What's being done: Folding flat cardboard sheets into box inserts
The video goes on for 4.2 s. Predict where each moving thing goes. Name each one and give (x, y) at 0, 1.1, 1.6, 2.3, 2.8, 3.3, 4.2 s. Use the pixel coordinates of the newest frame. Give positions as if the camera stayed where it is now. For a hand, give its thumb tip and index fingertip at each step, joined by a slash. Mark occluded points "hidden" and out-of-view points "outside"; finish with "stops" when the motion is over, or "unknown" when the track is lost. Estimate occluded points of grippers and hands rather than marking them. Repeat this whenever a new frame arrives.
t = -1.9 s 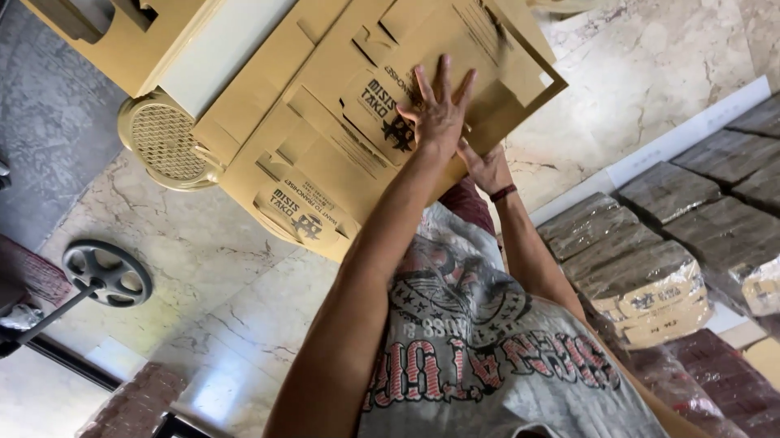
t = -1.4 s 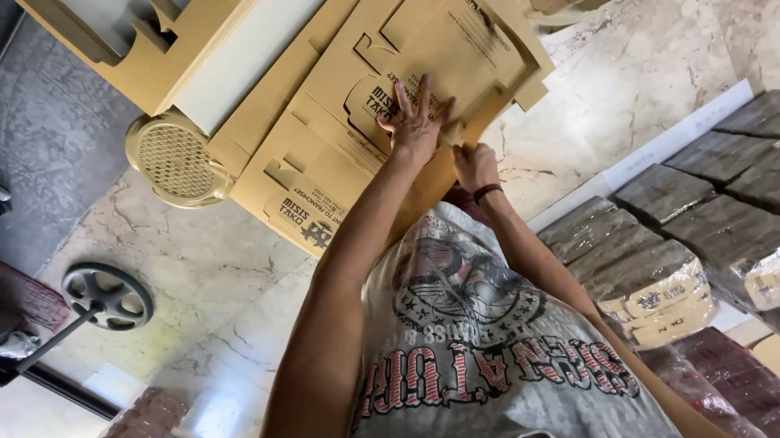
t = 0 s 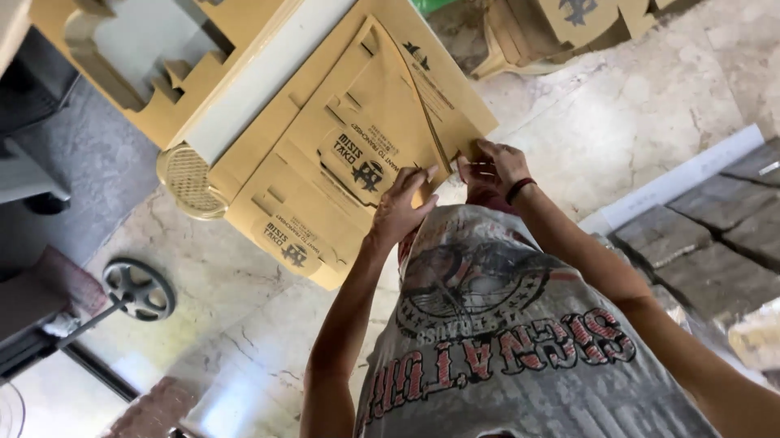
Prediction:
die-cut cardboard sheet with cutout frame: (341, 164) (349, 159) (349, 159) (349, 159) (349, 159) (351, 187) (350, 166)
printed cardboard box blank: (408, 128) outside outside outside outside stops
printed cardboard box blank: (299, 213) (299, 213) (299, 213) (299, 213) (299, 213) (311, 228) (310, 199)
left hand: (438, 196)/(436, 166) (533, 88)/(535, 111) outside outside (443, 222)/(435, 215) (301, 303)/(303, 297) (300, 283)/(302, 274)
right hand: (474, 138)/(479, 148) (719, 44)/(704, 49) outside outside (626, 74)/(616, 76) (439, 155)/(449, 149) (402, 210)/(398, 211)

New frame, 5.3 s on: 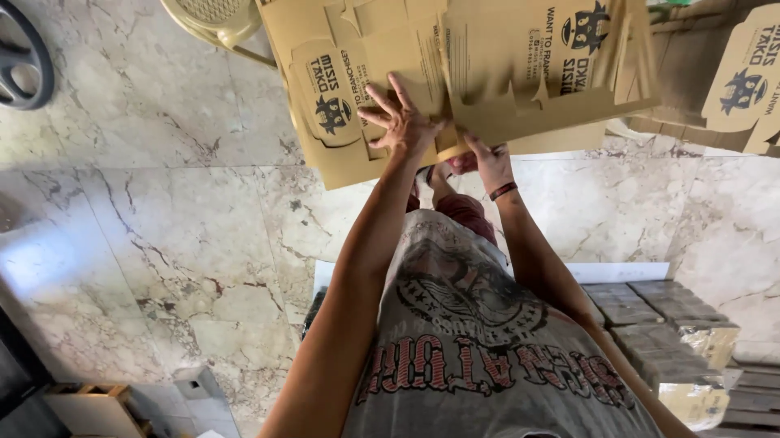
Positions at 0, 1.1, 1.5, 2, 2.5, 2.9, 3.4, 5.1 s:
die-cut cardboard sheet with cutout frame: (457, 73) (450, 76) (446, 80) (443, 84) (439, 103) (443, 89) (454, 65) (538, 110)
printed cardboard box blank: (372, 88) (380, 84) (380, 87) (376, 91) (375, 101) (381, 94) (384, 76) (384, 76)
left hand: (454, 117)/(388, 76) (412, 127)/(424, 62) (398, 114)/(428, 64) (387, 114)/(421, 72) (362, 123)/(406, 98) (368, 126)/(385, 98) (317, 160)/(295, 166) (279, 49)/(265, 10)
right hand: (461, 133)/(455, 154) (423, 140)/(413, 141) (414, 135)/(418, 124) (407, 148)/(410, 150) (424, 177)/(389, 157) (375, 159)/(382, 166) (596, 133)/(610, 135) outside

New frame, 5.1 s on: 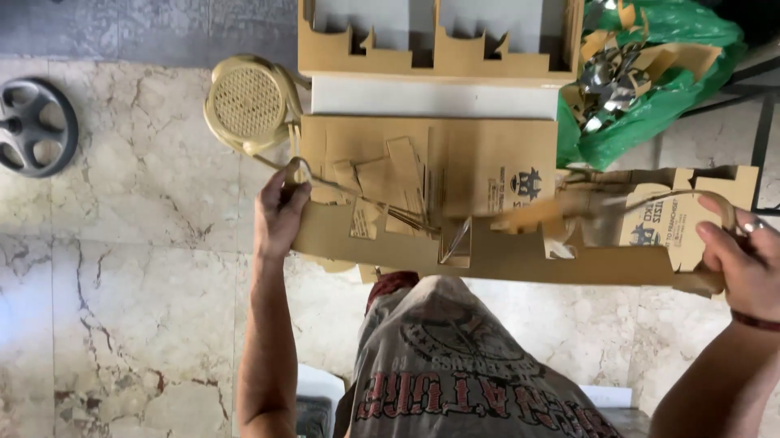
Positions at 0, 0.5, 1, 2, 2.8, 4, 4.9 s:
die-cut cardboard sheet with cutout frame: (487, 249) outside outside (423, 19) stops
printed cardboard box blank: (378, 201) (378, 201) (378, 201) (378, 201) (380, 216) (711, 226) (677, 227)
left hand: (306, 186)/(301, 160) outside (317, 1)/outside (335, 206)/(293, 186) (383, 191)/(380, 163) (731, 164)/(734, 156) (660, 160)/(717, 127)
right hand: (705, 224)/(703, 195) outside/(734, 9) (579, 22)/(601, 13) (443, 210)/(451, 189) (401, 264)/(399, 269) (712, 270)/(714, 270) (626, 259)/(655, 280)

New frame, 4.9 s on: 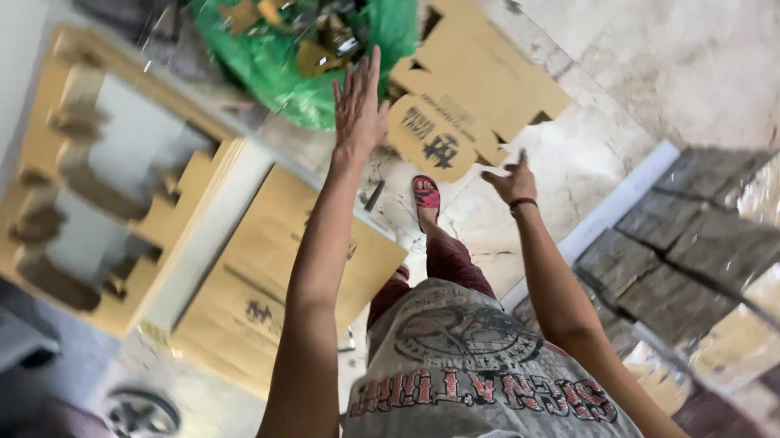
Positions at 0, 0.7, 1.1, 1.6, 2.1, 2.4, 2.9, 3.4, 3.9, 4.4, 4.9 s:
printed flat cardboard sheet: (280, 286) (286, 290) (293, 290) (300, 287) (286, 305) (240, 368) (263, 331) (233, 359) (241, 361) (266, 352) (273, 325)
left hand: (387, 105)/(374, 51) (230, 356)/(220, 348) (210, 328)/(199, 323) (203, 330)/(204, 324) (200, 334)/(196, 326) (172, 371)/(178, 356) (264, 415)/(260, 403) (213, 428)/(208, 412) outside outside/(290, 414) (274, 415)/(275, 411)
right hand: (480, 173)/(528, 148) (415, 233)/(428, 221) (428, 230)/(436, 225) (429, 226)/(445, 217) (407, 244)/(427, 221) (207, 343)/(179, 340) (195, 344)/(185, 336) (320, 377)/(337, 371) (338, 320)/(339, 305) (314, 355)/(325, 328) (410, 261)/(412, 257)

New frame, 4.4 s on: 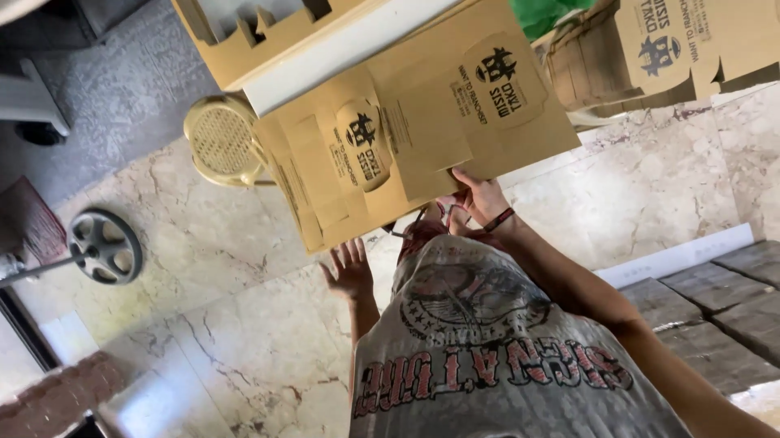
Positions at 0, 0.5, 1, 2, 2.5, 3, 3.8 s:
printed flat cardboard sheet: (414, 128) (403, 129) (396, 146) (411, 136) (403, 149) (400, 148) (410, 153)
left hand: (318, 265)/(331, 251) (324, 239)/(322, 238) (337, 257)/(308, 271) (489, 128)/(469, 79) (490, 132)/(489, 89) (487, 137)/(484, 91) (428, 166)/(473, 149)
right hand: (446, 164)/(452, 157) (554, 144)/(556, 142) (531, 142)/(525, 152) (511, 87)/(505, 100) (464, 54)/(490, 73) (546, 37)/(557, 26) (427, 217)/(428, 232)

